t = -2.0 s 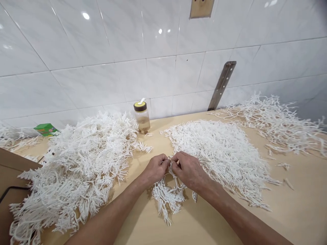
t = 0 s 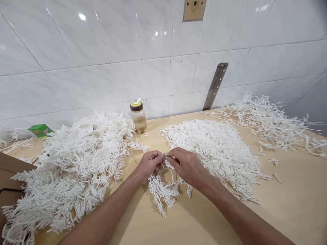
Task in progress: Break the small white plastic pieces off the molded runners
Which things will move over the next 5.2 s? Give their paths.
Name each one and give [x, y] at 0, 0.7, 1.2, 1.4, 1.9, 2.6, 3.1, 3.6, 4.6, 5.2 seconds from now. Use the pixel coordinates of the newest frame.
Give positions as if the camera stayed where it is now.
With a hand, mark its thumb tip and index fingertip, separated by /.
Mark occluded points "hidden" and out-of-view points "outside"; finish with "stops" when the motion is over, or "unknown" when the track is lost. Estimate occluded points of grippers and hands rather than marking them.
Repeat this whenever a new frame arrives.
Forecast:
right hand: [170, 157]/[167, 159] [170, 157]/[168, 162] [170, 156]/[170, 160] [181, 148]/[179, 154] [169, 155]/[166, 157] [169, 159]/[168, 162] [168, 159]/[170, 163] [168, 158]/[170, 163] [169, 158]/[168, 162] [168, 156]/[167, 160]

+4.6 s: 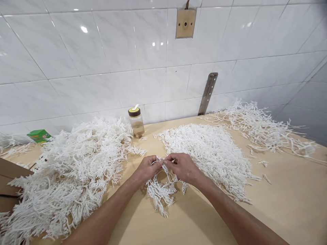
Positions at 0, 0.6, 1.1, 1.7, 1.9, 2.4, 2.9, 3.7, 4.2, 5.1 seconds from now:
right hand: [165, 162]/[165, 165] [165, 160]/[164, 163] [175, 153]/[174, 155] [165, 160]/[163, 162] [165, 162]/[166, 166] [165, 162]/[166, 166] [164, 161]/[165, 166] [165, 161]/[165, 165] [173, 152]/[173, 155] [165, 161]/[164, 164]

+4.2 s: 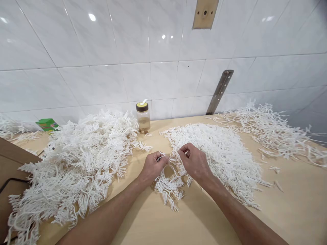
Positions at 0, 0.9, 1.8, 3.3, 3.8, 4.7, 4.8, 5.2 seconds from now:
white branched plastic runner: [171, 181] [170, 183] [167, 183] [172, 171] [176, 176] [180, 179] [180, 182] [181, 184]
left hand: [171, 155]/[167, 163] [169, 156]/[165, 163] [167, 152]/[163, 159] [162, 144]/[169, 153] [169, 151]/[165, 160] [169, 156]/[167, 157] [167, 155]/[166, 157] [169, 157]/[171, 154]
right hand: [181, 151]/[180, 153] [172, 159]/[170, 162] [170, 163]/[169, 166] [181, 157]/[179, 157] [179, 151]/[179, 157] [177, 154]/[178, 160] [178, 156]/[179, 161] [175, 158]/[174, 160]

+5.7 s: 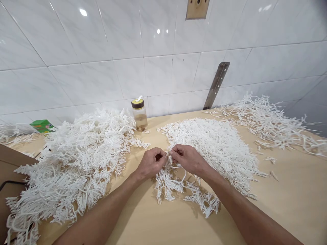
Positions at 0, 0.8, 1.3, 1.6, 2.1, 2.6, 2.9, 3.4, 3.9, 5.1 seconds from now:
white branched plastic runner: [180, 184] [180, 183] [180, 185] [178, 185] [170, 179] [163, 181] [156, 181] [158, 176] [164, 172] [166, 179]
left hand: [166, 157]/[166, 160] [166, 155]/[163, 159] [167, 156]/[166, 159] [167, 155]/[167, 158] [161, 145]/[161, 152] [162, 145]/[161, 148] [159, 145]/[156, 149] [162, 145]/[158, 153] [163, 146]/[159, 155] [169, 151]/[165, 159]
right hand: [170, 152]/[172, 158] [170, 156]/[169, 158] [168, 155]/[168, 156] [169, 156]/[166, 156] [166, 166]/[164, 170] [165, 171]/[156, 167] [161, 179]/[153, 173] [161, 169]/[156, 167] [171, 150]/[171, 139] [170, 151]/[169, 156]

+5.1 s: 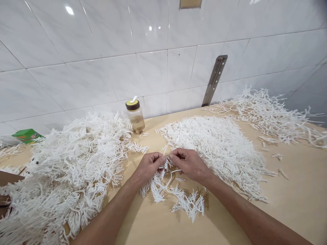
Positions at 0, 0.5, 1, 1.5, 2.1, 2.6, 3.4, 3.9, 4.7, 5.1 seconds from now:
right hand: [171, 156]/[170, 161] [174, 157]/[171, 162] [173, 152]/[170, 155] [170, 156]/[168, 161] [176, 150]/[174, 150] [170, 158]/[167, 160] [171, 159]/[169, 163] [170, 158]/[169, 163] [170, 157]/[168, 157] [167, 160]/[164, 162]

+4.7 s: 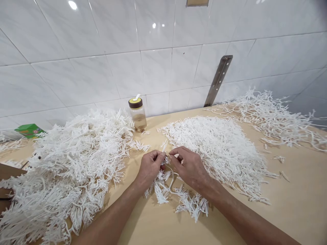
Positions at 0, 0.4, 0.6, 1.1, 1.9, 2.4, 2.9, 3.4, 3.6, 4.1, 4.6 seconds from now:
right hand: [172, 156]/[170, 156] [169, 159]/[166, 161] [169, 158]/[166, 160] [171, 158]/[169, 160] [169, 159]/[167, 159] [169, 158]/[168, 161] [169, 159]/[168, 162] [175, 155]/[176, 157] [174, 153]/[174, 156] [169, 157]/[168, 161] [169, 160]/[169, 164]

